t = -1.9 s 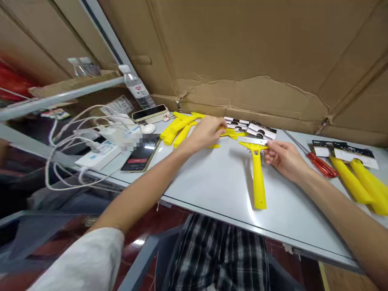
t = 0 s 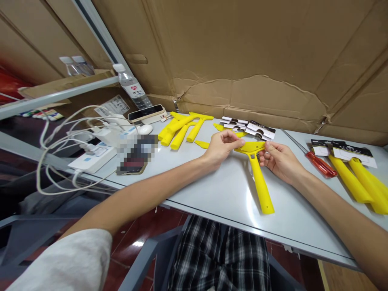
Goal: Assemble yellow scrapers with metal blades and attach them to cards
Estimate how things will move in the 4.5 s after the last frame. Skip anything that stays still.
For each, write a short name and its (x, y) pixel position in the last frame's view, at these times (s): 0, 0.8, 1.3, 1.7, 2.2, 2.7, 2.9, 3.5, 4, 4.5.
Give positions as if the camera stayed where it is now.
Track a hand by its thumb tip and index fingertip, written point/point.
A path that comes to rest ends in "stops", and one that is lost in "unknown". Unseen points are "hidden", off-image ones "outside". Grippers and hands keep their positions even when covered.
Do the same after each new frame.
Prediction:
yellow scraper with metal blade: (258, 176) (260, 172) (259, 168) (259, 172) (254, 176) (252, 176) (247, 172) (247, 171) stops
yellow plastic clamp plate: (250, 147) (252, 143) (254, 141) (253, 143) (251, 148) stops
small metal screw: hidden hidden hidden hidden hidden hidden hidden hidden (256, 160) (264, 153)
left hand: (247, 142)/(238, 141) (241, 134)/(240, 134) (241, 134)/(245, 135) (245, 138)/(242, 138) (244, 146)/(241, 138) (244, 145)/(244, 150) (241, 144)/(241, 148) stops
right hand: (263, 143)/(258, 148) (267, 139)/(262, 144) (269, 138)/(264, 143) (265, 142)/(264, 145) (258, 149)/(259, 153) (259, 147)/(259, 152) (270, 140)/(267, 143) (265, 165)/(261, 167) (263, 165)/(258, 166) (266, 161)/(265, 157)

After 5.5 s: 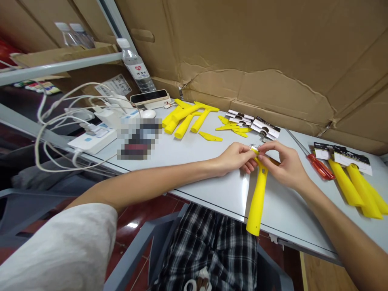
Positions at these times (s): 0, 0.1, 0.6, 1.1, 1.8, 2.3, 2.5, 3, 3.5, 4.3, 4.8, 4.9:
yellow scraper with metal blade: (259, 192) (259, 191) (258, 185) (257, 185) (257, 185) (256, 172) (255, 169) (256, 170) (258, 171) (254, 169) (241, 152) (242, 152)
yellow plastic clamp plate: (258, 156) (258, 154) (258, 152) (259, 153) (259, 153) (259, 146) (259, 142) (259, 143) stops
left hand: (257, 155)/(259, 161) (255, 154)/(258, 161) (253, 150)/(256, 157) (253, 150)/(256, 156) (252, 151)/(255, 156) (249, 142)/(250, 147) (248, 138)/(247, 143) (249, 139)/(249, 144) (252, 141)/(251, 146) (250, 138)/(249, 141) (248, 157)/(255, 133) (247, 155)/(256, 135)
right hand: (261, 155)/(258, 152) (262, 154)/(260, 151) (273, 154)/(261, 149) (272, 155)/(257, 151) (270, 156)/(256, 151) (271, 144)/(270, 138) (270, 140)/(267, 142) (266, 148)/(265, 150) (266, 151)/(265, 153) (265, 148)/(263, 150) (260, 153)/(260, 154) (259, 154)/(259, 155)

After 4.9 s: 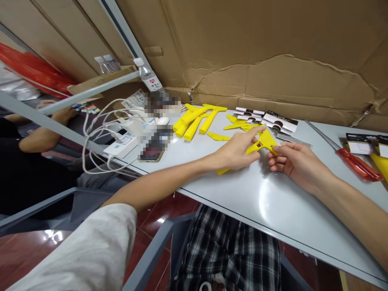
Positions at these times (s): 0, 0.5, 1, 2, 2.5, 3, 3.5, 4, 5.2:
small metal screw: hidden hidden hidden hidden hidden hidden (278, 149) (289, 137) (275, 145)
left hand: (257, 153)/(267, 130) (256, 153)/(265, 133) (253, 149)/(263, 133) (254, 153)/(268, 135) (256, 152)/(265, 136) (255, 150)/(263, 134) (266, 148)/(269, 147) (266, 148)/(257, 142) (267, 151)/(258, 146)
right hand: (272, 151)/(271, 152) (269, 151)/(270, 154) (285, 133)/(282, 142) (270, 149)/(274, 151) (270, 146)/(274, 151) (287, 150)/(281, 148) (285, 151)/(279, 152) (294, 139)/(291, 139) (279, 148)/(277, 147)

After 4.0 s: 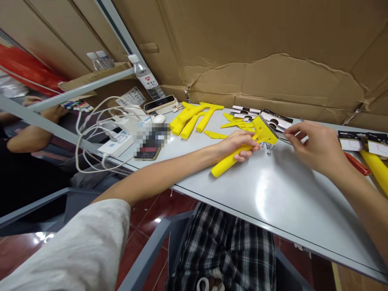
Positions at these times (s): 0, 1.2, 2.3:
small metal screw: (283, 134) (270, 142) (271, 140)
right hand: (287, 137)/(285, 137) (274, 145)/(271, 144) (272, 142)/(272, 143)

